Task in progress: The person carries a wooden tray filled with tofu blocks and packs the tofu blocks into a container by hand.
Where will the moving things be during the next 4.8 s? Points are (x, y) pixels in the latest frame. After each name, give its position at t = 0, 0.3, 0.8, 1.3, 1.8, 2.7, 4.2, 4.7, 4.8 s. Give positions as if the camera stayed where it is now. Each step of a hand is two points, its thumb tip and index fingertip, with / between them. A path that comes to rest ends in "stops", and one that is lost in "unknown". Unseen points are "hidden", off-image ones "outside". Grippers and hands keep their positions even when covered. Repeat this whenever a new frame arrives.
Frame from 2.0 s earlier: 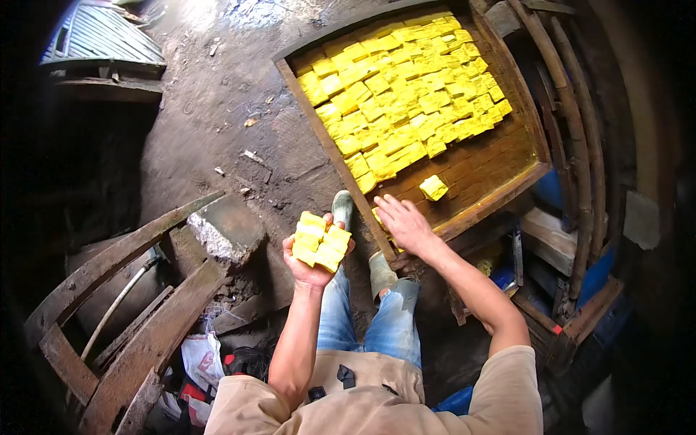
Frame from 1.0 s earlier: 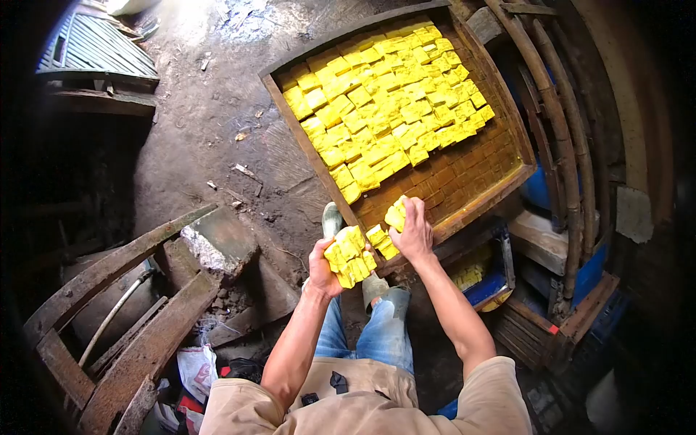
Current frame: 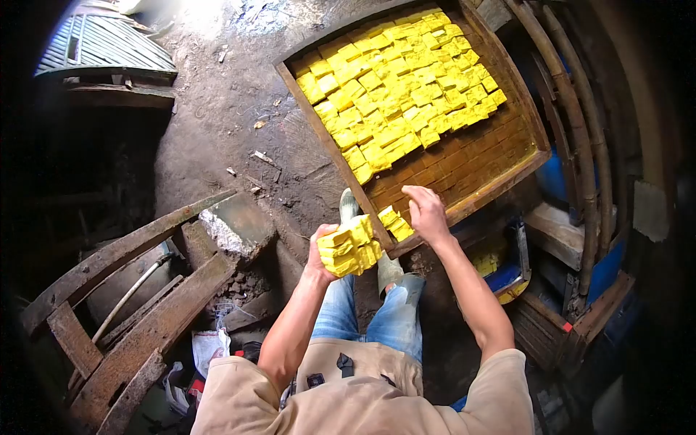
stack of yellow tofu blocks: (350, 247) (324, 247) (319, 245) (320, 227) (377, 191) (452, 130) (490, 265) (496, 282) (498, 283)
small bunch of yellow tofu blocks: (396, 223) (396, 227) (397, 234) (393, 229) (503, 122) (492, 78) (503, 261) stops
left hand: (334, 224)/(365, 222) (303, 231)/(336, 220) (298, 228)/(332, 217) (297, 208)/(332, 201) (353, 170)/(394, 166) (435, 108)/(445, 106) (497, 244)/(494, 255) (501, 264)/(501, 274) (502, 267)/(504, 274)
right hand: (409, 205)/(403, 189) (390, 227)/(384, 215) (403, 235)/(394, 226) (397, 234)/(395, 218) (505, 125)/(508, 111) (491, 79)/(492, 77) (499, 256)/(507, 264) (499, 256)/(511, 263) (500, 258)/(513, 265)

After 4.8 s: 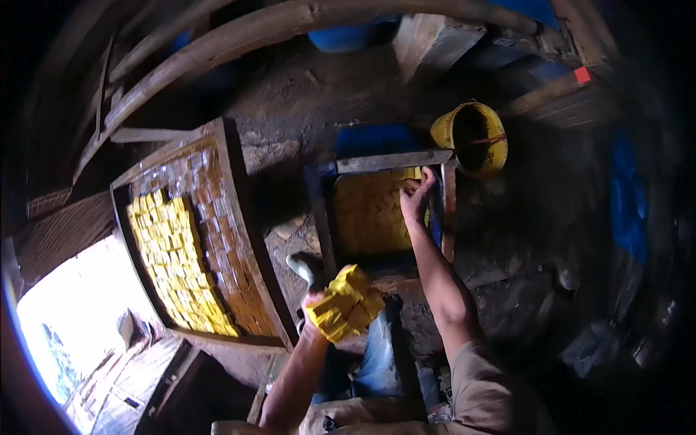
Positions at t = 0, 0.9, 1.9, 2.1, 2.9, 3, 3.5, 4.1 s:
stack of yellow tofu blocks: (345, 303) (371, 319) (381, 313) (381, 311) (357, 299) (360, 296) hidden hidden
left hand: (316, 297)/(353, 273) (356, 306)/(379, 298) (360, 277)/(387, 279) (370, 284)/(379, 271) (337, 278)/(354, 268) (340, 275)/(357, 263) (353, 254)/(357, 240) (250, 318)/(260, 300)
right hand: (402, 186)/(423, 168) (369, 259)/(381, 242) (373, 293)/(372, 278) (396, 247)/(397, 238) (405, 249)/(411, 230) (397, 263)/(404, 239) (418, 247)/(407, 228) (350, 206)/(345, 194)

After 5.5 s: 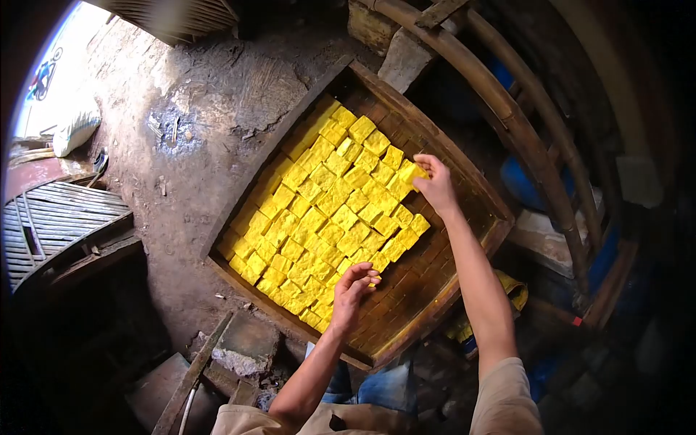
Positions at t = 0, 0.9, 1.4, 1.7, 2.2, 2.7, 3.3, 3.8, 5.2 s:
stack of yellow tofu blocks: (411, 174) (387, 196) (374, 251) (352, 275) (339, 281) (331, 284) (328, 271) (352, 280) (324, 309)
yellow tofu block: hidden hidden hidden (411, 221) (397, 211) (390, 205) (371, 243) hidden hidden
left hand: (366, 280)/(370, 267) (352, 245)/(357, 233) (359, 236)/(367, 220) (336, 269)/(341, 246) (320, 276)/(333, 252) (313, 282)/(325, 255) (312, 269)/(328, 245) (331, 273)/(346, 250) (296, 300)/(315, 278)
right hand: (413, 178)/(413, 159) (383, 200)/(397, 180) (419, 227)/(427, 213) (408, 226)/(413, 210) (392, 217)/(398, 195) (390, 208)/(396, 190) (368, 250)/(379, 228) (358, 299)/(367, 261) (374, 278)/(380, 261)

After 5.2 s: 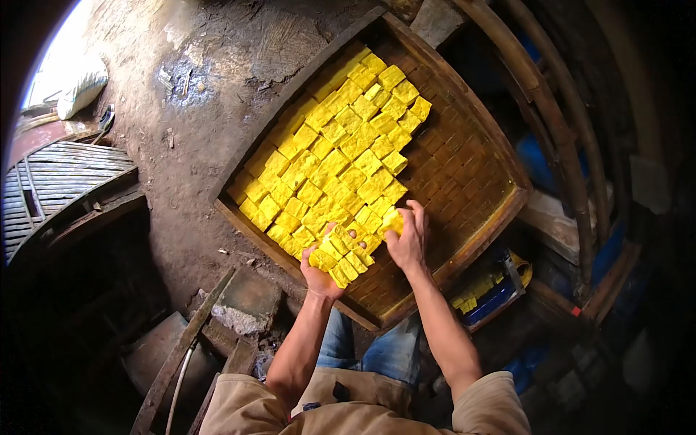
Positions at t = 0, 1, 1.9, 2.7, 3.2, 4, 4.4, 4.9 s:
stack of yellow tofu blocks: (340, 257) (352, 250) (336, 312) (322, 324) (313, 308) (360, 298) (445, 334) (469, 344)
small bunch of yellow tofu blocks: hidden hidden (387, 229) (367, 218) (394, 191) (419, 184) (497, 315) (482, 289)
left hand: (311, 246)/(333, 223) (333, 229)/(356, 219) (311, 299)/(340, 276) (296, 313)/(323, 289) (283, 297)/(312, 272) (344, 283)/(366, 262) (441, 319)/(455, 308) (469, 336)/(473, 324)
right hand: (394, 229)/(402, 210) (396, 211)/(392, 192) (385, 229)/(390, 221) (366, 225)/(375, 206) (401, 195)/(399, 174) (425, 181)/(417, 164) (497, 321)/(500, 307) (481, 295)/(482, 284)

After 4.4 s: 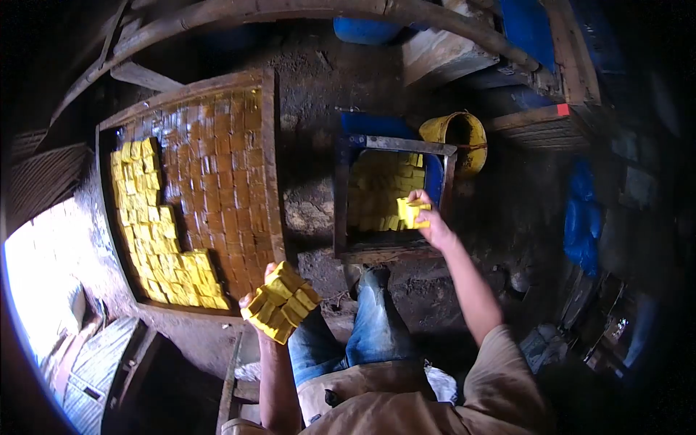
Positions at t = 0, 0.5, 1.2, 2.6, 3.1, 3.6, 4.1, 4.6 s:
stack of yellow tofu blocks: (281, 302) (353, 288) (391, 255) (377, 259) (377, 269) (371, 275) (359, 272) (363, 253)
small bunch of yellow tofu blocks: (413, 212) (408, 188) hidden hidden hidden hidden hidden hidden
left hand: (247, 293)/(271, 267) (325, 285)/(349, 259) (370, 235)/(393, 222) (366, 244)/(382, 228) (360, 251)/(380, 240) (357, 263)/(368, 252) (342, 263)/(355, 250) (343, 246)/(358, 229)
right hand: (418, 219)/(411, 199) (414, 194)/(404, 184) (417, 251)/(414, 238) (410, 228)/(404, 211) (385, 277)/(372, 263) (370, 211)/(365, 187) (364, 210)/(367, 191) (374, 216)/(378, 204)

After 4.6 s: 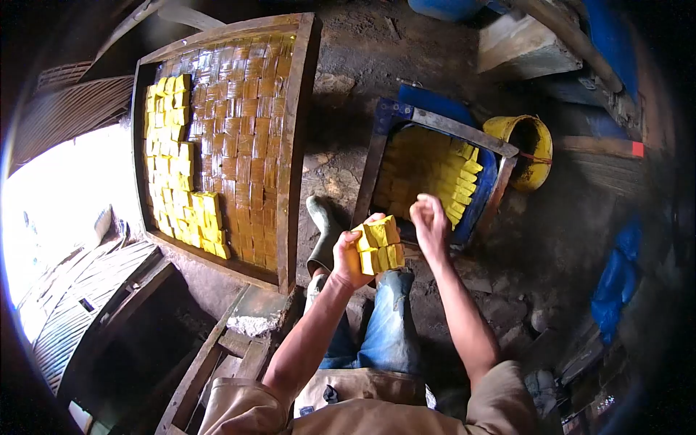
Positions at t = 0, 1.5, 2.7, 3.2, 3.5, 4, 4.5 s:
small bunch of yellow tofu blocks: hidden hidden hidden hidden (203, 206) (188, 207) (203, 226)
left hand: (358, 231)/(383, 216) (381, 237)/(380, 206) (327, 253)/(334, 226) (259, 272)/(261, 248) (186, 261)/(187, 247) (177, 255)/(179, 244) (176, 255)/(178, 243)
right hand: (409, 207)/(419, 194) (419, 204)/(432, 182) (416, 203)/(422, 178) (324, 191)/(315, 171) (207, 209)/(203, 193) (190, 210)/(183, 193) (203, 231)/(200, 212)

